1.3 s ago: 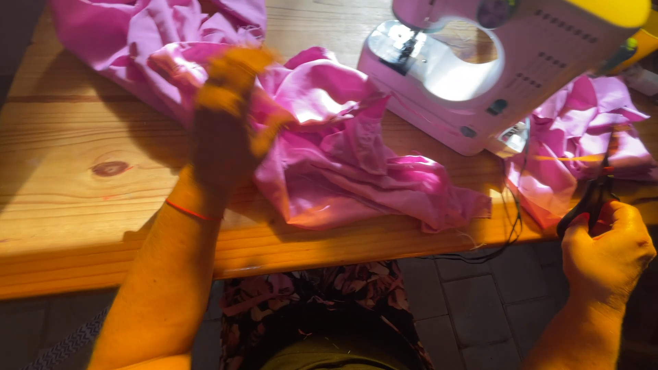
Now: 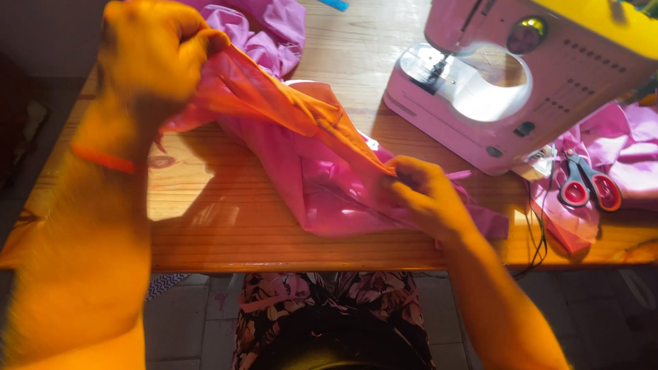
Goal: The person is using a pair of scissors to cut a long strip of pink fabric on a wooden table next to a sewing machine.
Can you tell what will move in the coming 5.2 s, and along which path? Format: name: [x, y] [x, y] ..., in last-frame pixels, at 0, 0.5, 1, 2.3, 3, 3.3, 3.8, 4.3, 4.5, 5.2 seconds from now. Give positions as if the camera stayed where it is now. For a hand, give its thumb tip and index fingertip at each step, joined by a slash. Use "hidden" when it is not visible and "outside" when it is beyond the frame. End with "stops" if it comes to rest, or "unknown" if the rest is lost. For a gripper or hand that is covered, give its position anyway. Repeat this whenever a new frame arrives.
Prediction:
large pink satin fabric: [298, 139] [316, 139] [338, 152] [324, 117] [305, 125] [283, 124] [280, 119] [316, 109] [304, 119] [308, 128]
left hand: [228, 36]/[216, 49] [288, 33]/[275, 35] unknown
right hand: [382, 181]/[377, 183] [422, 185]/[424, 199] [430, 218]/[449, 173] [360, 206]/[363, 197] [332, 208]/[339, 210] [306, 169]/[309, 123] [351, 52]/[349, 52] [287, 157]/[266, 131] [328, 147]/[322, 149] [327, 152]/[330, 154]

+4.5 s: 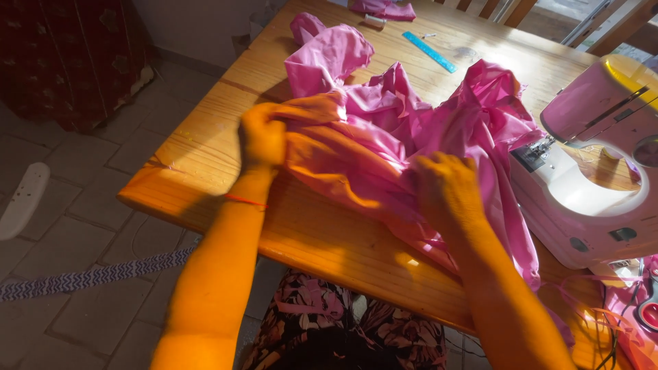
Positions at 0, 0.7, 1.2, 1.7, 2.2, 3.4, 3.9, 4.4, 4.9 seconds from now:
large pink satin fabric: [406, 149] [406, 158] [402, 159] [413, 156] [419, 163] [420, 175] [424, 156] [380, 132] [341, 159]
left hand: [289, 125]/[301, 120] [304, 123]/[306, 128] [303, 140]/[306, 133] [395, 233]/[390, 217] [397, 200]/[384, 189] [240, 88]/[267, 93] [224, 60]/[253, 35] [231, 138]/[219, 103] [206, 147]/[189, 158]
right hand: [417, 180]/[411, 180] [417, 184]/[416, 187] [390, 201]/[380, 187] [370, 179]/[334, 152] [372, 171]/[360, 129] [638, 213]/[647, 195] [621, 177]/[636, 138] [565, 264]/[578, 237] [588, 305]/[594, 284]

